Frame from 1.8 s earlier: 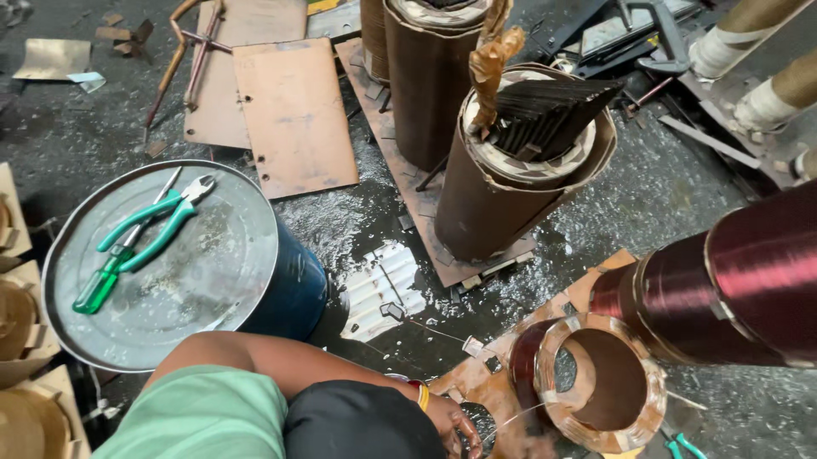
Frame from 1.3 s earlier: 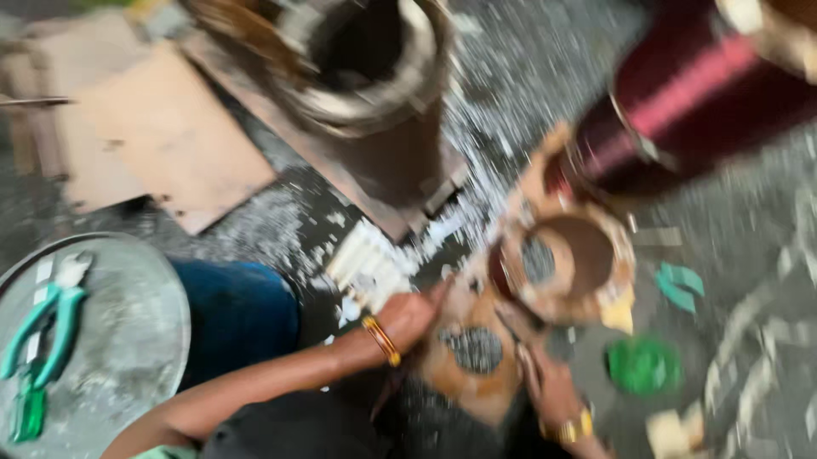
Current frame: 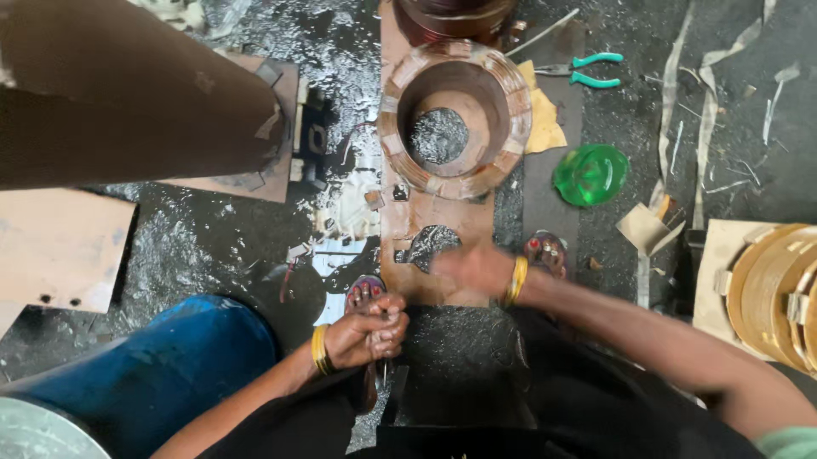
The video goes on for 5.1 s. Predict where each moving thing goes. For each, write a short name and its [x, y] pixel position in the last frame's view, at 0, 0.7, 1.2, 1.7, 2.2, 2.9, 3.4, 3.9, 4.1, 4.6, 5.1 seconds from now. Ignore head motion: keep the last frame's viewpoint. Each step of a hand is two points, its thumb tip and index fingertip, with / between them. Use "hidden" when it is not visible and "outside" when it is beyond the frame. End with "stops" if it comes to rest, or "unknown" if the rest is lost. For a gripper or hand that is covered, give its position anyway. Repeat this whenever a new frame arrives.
steel knife: hidden hidden [443, 206] [450, 200] hidden hidden hidden hidden hidden [452, 207] [460, 208]
left hand: [391, 320]/[396, 311] [404, 315]/[402, 319] [334, 269]/[343, 243] [391, 323]/[409, 324] [393, 318]/[398, 316] [393, 322]/[395, 318] [407, 327]/[414, 327] [392, 319]/[412, 315] [393, 314]/[414, 314] [421, 166]/[439, 158] [425, 152]/[436, 147]
right hand: [447, 261]/[444, 253] [447, 252]/[445, 248] [462, 231]/[466, 241] [469, 226]/[468, 223] [438, 270]/[432, 267] [441, 258]/[443, 250] [456, 259]/[456, 252] [455, 273]/[459, 275] [462, 247]/[463, 239] [440, 233]/[429, 230] [448, 227]/[444, 222]

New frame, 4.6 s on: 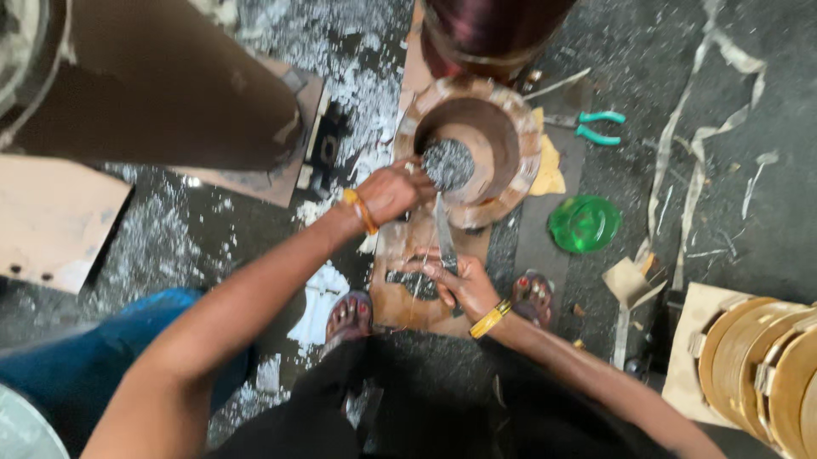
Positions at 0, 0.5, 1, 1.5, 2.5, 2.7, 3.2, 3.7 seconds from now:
dark red copper wire coil: hidden outside outside [396, 77] [433, 132] [438, 131] [462, 133] [430, 152]
steel knife: [446, 242] [453, 244] [593, 231] [593, 246] [576, 250] [569, 252] [621, 220] [558, 186]
left hand: [421, 198]/[440, 193] [427, 186]/[438, 183] outside [504, 44]/outside [446, 244]/[440, 199] [462, 241]/[468, 192] [482, 126]/[428, 129] [416, 215]/[410, 157]
right hand: [430, 266]/[419, 261] [438, 260]/[435, 255] [578, 245]/[564, 239] [581, 263]/[577, 252] [572, 271]/[564, 261] [562, 267]/[555, 257] [592, 247]/[590, 203] [506, 242]/[526, 196]

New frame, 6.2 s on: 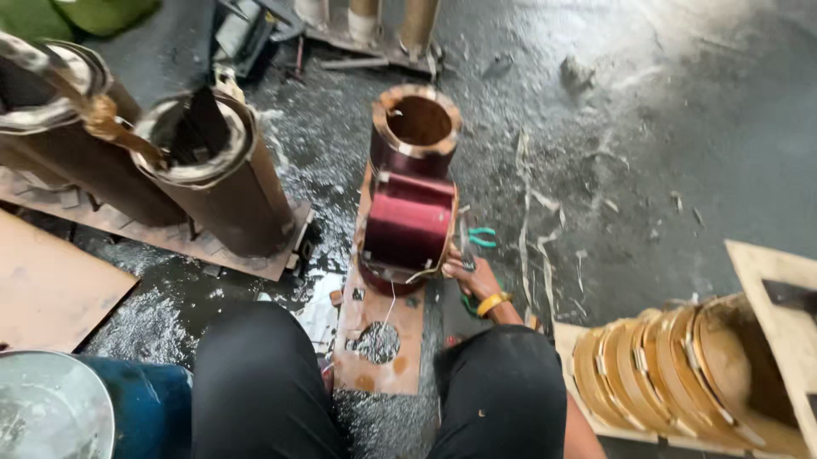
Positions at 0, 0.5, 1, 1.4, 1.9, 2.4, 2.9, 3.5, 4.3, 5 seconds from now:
dark red copper wire coil: [410, 223] [412, 228] [409, 223] [409, 212] [413, 210] [416, 202] [403, 246] [409, 217] [416, 217] [401, 240]
steel knife: [465, 240] [472, 246] [499, 228] [476, 184] [463, 192] [467, 169] [464, 233] [473, 210] [465, 230] [473, 227]
right hand: [444, 266]/[445, 255] [456, 263]/[452, 251] [505, 243]/[502, 248] [467, 197]/[464, 212] [455, 204]/[460, 220] [460, 181]/[463, 200] [457, 248]/[450, 253] [451, 236]/[454, 226] [449, 254]/[451, 249] [465, 239]/[454, 251]

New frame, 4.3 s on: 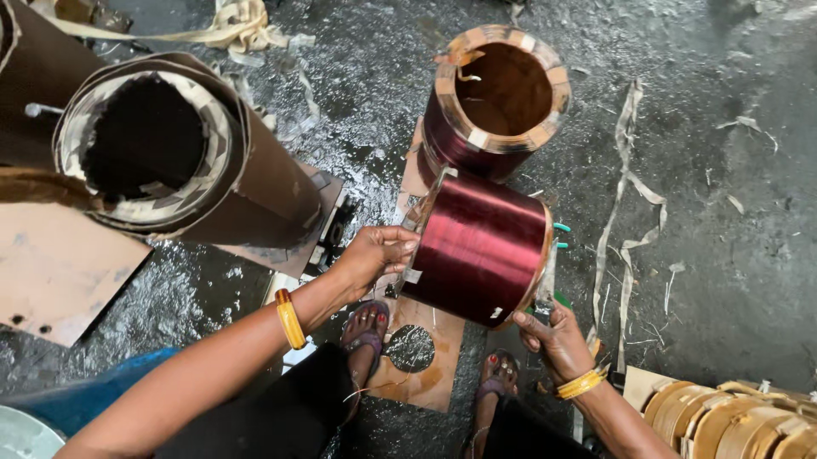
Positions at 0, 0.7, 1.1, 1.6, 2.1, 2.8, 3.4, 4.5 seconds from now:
dark red copper wire coil: [476, 249] [452, 291] [481, 249] [478, 244] [470, 250] [458, 267] [472, 253] [445, 289]
steel knife: [546, 283] [560, 283] [577, 268] [543, 276] [534, 289] [554, 304] [570, 260] [549, 338]
left hand: [409, 247]/[418, 241] [413, 225]/[432, 226] [441, 229]/[454, 222] [422, 255]/[439, 244] [412, 269]/[433, 251] [382, 299]/[412, 281] [445, 201]/[456, 204] [410, 252]/[420, 253]
right hand: [516, 315]/[520, 304] [544, 300]/[526, 312] [519, 300]/[532, 289] [503, 314]/[512, 301] [493, 323]/[507, 310] [517, 330]/[509, 308] [522, 289]/[522, 285] [573, 361]/[560, 361]

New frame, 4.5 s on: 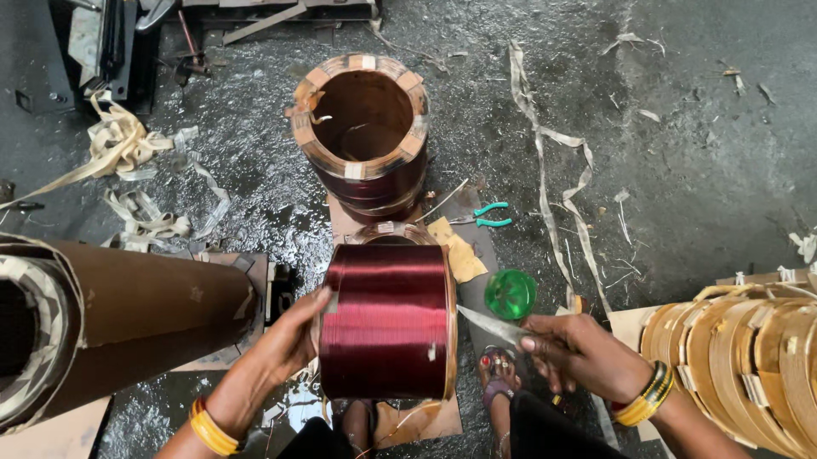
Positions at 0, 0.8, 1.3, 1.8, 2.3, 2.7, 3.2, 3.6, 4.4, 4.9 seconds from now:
dark red copper wire coil: [387, 321] [393, 357] [390, 269] [391, 272] [388, 274] [387, 273] [386, 274] [383, 274] [384, 267] [387, 268]
steel knife: [500, 329] [499, 325] [480, 284] [486, 293] [480, 297] [459, 288] [433, 294] [439, 283] [477, 326] [477, 326]
teal-handled needle-nose pliers: [480, 217] [480, 217] [480, 217] [480, 217] [480, 217] [480, 217] [480, 217] [480, 217] [488, 211] [508, 245]
left hand: [331, 303]/[350, 297] [344, 371]/[355, 329] [365, 237]/[368, 235] [363, 239]/[370, 239] [359, 242]/[366, 244] [359, 242]/[364, 240] [358, 244]/[364, 241] [355, 245]/[359, 241] [364, 237]/[347, 234] [369, 230]/[357, 228]
right hand: [529, 344]/[520, 348] [466, 371]/[455, 337] [497, 296]/[494, 305] [510, 304]/[510, 306] [501, 304]/[498, 304] [480, 286]/[485, 297] [464, 285]/[471, 293] [471, 285]/[479, 297] [485, 214]/[478, 188] [492, 254]/[492, 256]

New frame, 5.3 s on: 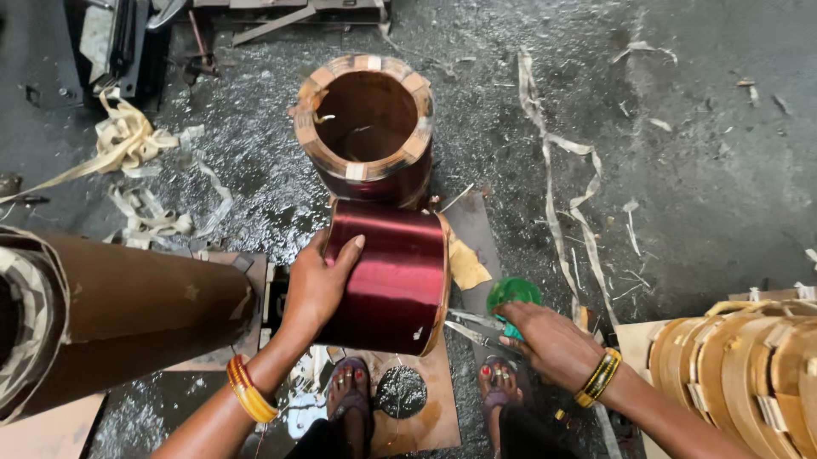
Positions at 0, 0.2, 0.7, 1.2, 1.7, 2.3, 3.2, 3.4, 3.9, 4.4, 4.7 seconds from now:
dark red copper wire coil: [383, 278] [386, 274] [386, 277] [388, 267] [384, 268] [387, 299] [383, 286] [387, 299] [397, 298] [411, 283] [396, 280]
teal-handled needle-nose pliers: [500, 325] [497, 320] [497, 326] [484, 335] [456, 308] [468, 376] [551, 341] [529, 335] [659, 339] [630, 381] [513, 439]
left hand: [362, 238]/[338, 229] [363, 238]/[347, 232] [375, 236]/[361, 217] [412, 214]/[390, 209] [404, 213]/[388, 203] [429, 282]/[414, 261] [386, 247]/[380, 213] [372, 264]/[363, 229] [383, 289]/[362, 239] [414, 282]/[381, 241] [387, 352]/[398, 319]
right hand: [507, 335]/[501, 309] [524, 331]/[507, 305] [536, 364]/[509, 304] [510, 346]/[500, 340] [493, 309]/[510, 311] [497, 405]/[493, 361] [541, 367]/[528, 365] [517, 352]/[504, 358] [624, 354]/[603, 361] [591, 422]/[585, 418] outside

